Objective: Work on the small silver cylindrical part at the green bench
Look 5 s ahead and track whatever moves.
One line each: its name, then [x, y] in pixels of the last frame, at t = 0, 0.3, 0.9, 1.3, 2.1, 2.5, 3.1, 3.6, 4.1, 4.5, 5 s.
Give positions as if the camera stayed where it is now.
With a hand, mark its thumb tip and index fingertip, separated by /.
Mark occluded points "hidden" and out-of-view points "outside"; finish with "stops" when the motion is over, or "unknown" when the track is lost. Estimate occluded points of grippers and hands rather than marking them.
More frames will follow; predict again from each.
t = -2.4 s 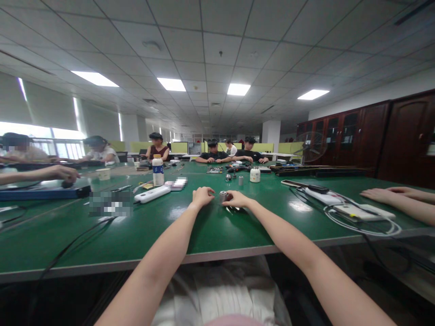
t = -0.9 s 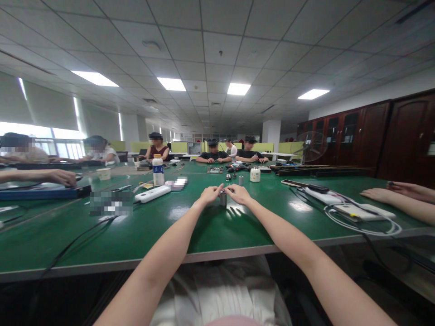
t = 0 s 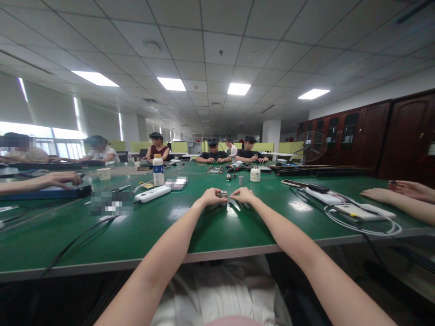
left hand: [228, 199]/[224, 197] [226, 197]/[222, 198] [226, 205]/[222, 205] [226, 210]/[223, 208] [223, 209]/[222, 205] [223, 205]/[221, 202] [223, 199]/[221, 197] stops
right hand: [229, 197]/[231, 196] [231, 201]/[230, 197] [235, 201]/[229, 197] [222, 194]/[217, 186] [220, 195]/[214, 190] [218, 195]/[215, 191] [223, 197]/[219, 192] [226, 191]/[222, 185] [221, 195]/[218, 191] [232, 201]/[230, 198] [233, 192]/[233, 191]

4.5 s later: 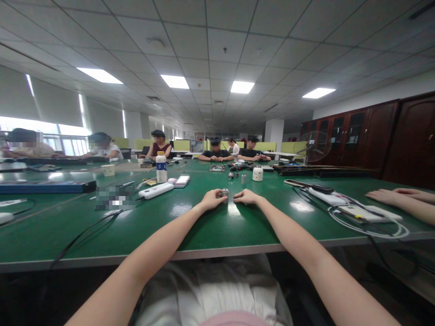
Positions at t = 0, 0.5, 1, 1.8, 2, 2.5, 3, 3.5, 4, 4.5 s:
right hand: [234, 200]/[232, 196] [235, 191]/[235, 189] [230, 188]/[230, 183] [228, 187]/[225, 180] [226, 190]/[226, 180] [232, 190]/[232, 187] [230, 188]/[230, 178] [228, 189]/[227, 179] [229, 185]/[229, 177] [228, 187]/[230, 176]

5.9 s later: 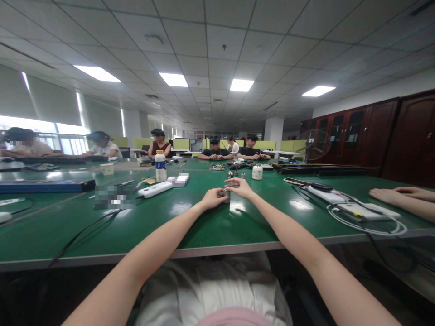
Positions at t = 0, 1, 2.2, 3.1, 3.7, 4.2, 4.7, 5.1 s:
right hand: [227, 189]/[224, 182] [227, 188]/[227, 181] [235, 199]/[234, 192] [228, 185]/[226, 182] [227, 186]/[226, 181] [234, 192]/[234, 192] [231, 191]/[230, 186] [226, 186]/[225, 182]

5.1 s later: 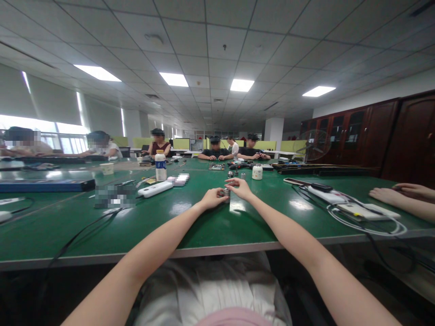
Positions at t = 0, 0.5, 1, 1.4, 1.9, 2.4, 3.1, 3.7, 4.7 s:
right hand: [226, 186]/[224, 182] [227, 185]/[226, 182] [226, 187]/[226, 181] [231, 192]/[231, 192] [232, 195]/[231, 190] [226, 187]/[225, 182] [228, 185]/[228, 180] [231, 193]/[232, 192] [227, 188]/[225, 183]

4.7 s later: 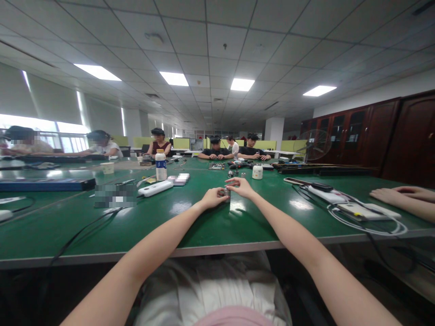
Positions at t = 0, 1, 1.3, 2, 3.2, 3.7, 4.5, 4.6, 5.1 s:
right hand: [227, 188]/[225, 183] [226, 186]/[226, 182] [226, 185]/[224, 183] [229, 185]/[230, 180] [227, 187]/[225, 182] [227, 188]/[224, 185] [229, 185]/[228, 181] [232, 190]/[230, 185] [235, 198]/[233, 192]

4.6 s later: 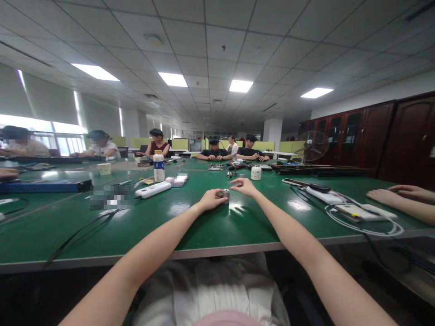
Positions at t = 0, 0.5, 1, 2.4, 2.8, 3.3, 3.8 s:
right hand: [230, 191]/[229, 187] [234, 199]/[231, 194] [226, 189]/[223, 185] [234, 201]/[232, 195] [231, 195]/[231, 188] [224, 191]/[223, 184] [226, 189]/[223, 184]

